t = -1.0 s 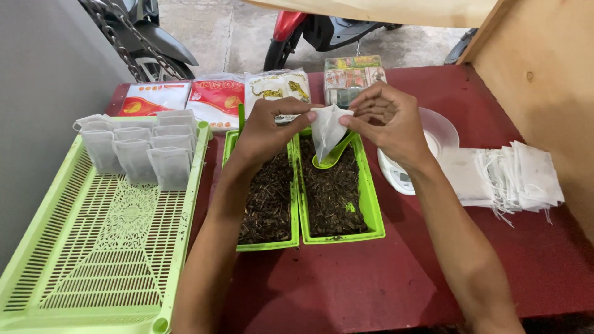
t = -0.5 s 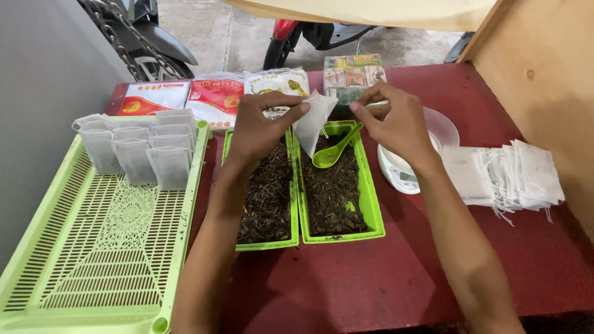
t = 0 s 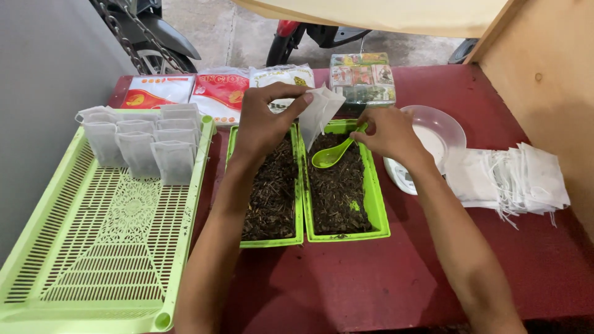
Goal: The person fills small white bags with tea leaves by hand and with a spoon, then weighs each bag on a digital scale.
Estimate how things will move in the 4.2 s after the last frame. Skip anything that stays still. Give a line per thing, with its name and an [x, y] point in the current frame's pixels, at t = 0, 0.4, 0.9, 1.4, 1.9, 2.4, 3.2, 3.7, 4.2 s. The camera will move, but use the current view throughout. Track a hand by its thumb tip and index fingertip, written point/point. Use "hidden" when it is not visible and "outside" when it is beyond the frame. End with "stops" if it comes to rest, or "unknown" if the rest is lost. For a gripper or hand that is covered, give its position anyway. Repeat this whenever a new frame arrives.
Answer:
green plastic spoon: [338, 149] [334, 147] [342, 121] [334, 123] [331, 127] [334, 137] [337, 149] [339, 143] [345, 137]
right hand: [353, 137]/[359, 128] [338, 140]/[337, 137] [348, 113]/[346, 111] [339, 120]/[332, 114] [340, 123]/[334, 119] [342, 127]/[336, 131] [340, 137]/[342, 147] [345, 124]/[345, 133] [349, 115]/[351, 127]

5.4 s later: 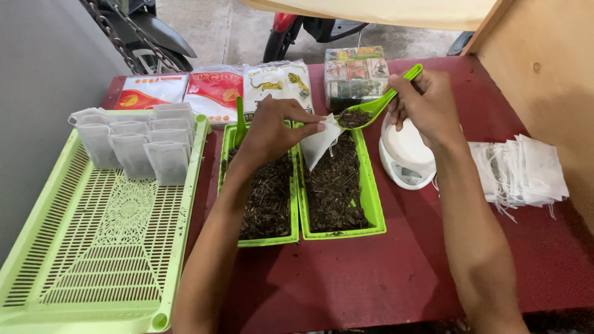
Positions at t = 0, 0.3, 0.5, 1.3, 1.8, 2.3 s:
small white drawstring tea bag: [319, 140] [319, 149] [319, 150] [320, 149] [319, 147] [329, 148]
green plastic spoon: [374, 106] [371, 112] [371, 112] [370, 110] [358, 117] [345, 124]
left hand: [321, 127]/[322, 118] [328, 131]/[330, 123] [329, 130]/[331, 124] [327, 127]/[330, 121] [331, 129]/[334, 125] [336, 122]/[331, 127]
right hand: [392, 78]/[389, 92] [384, 85]/[383, 99] [385, 86]/[383, 101] [384, 84]/[383, 101] [369, 98]/[369, 112] [336, 123]/[340, 117]

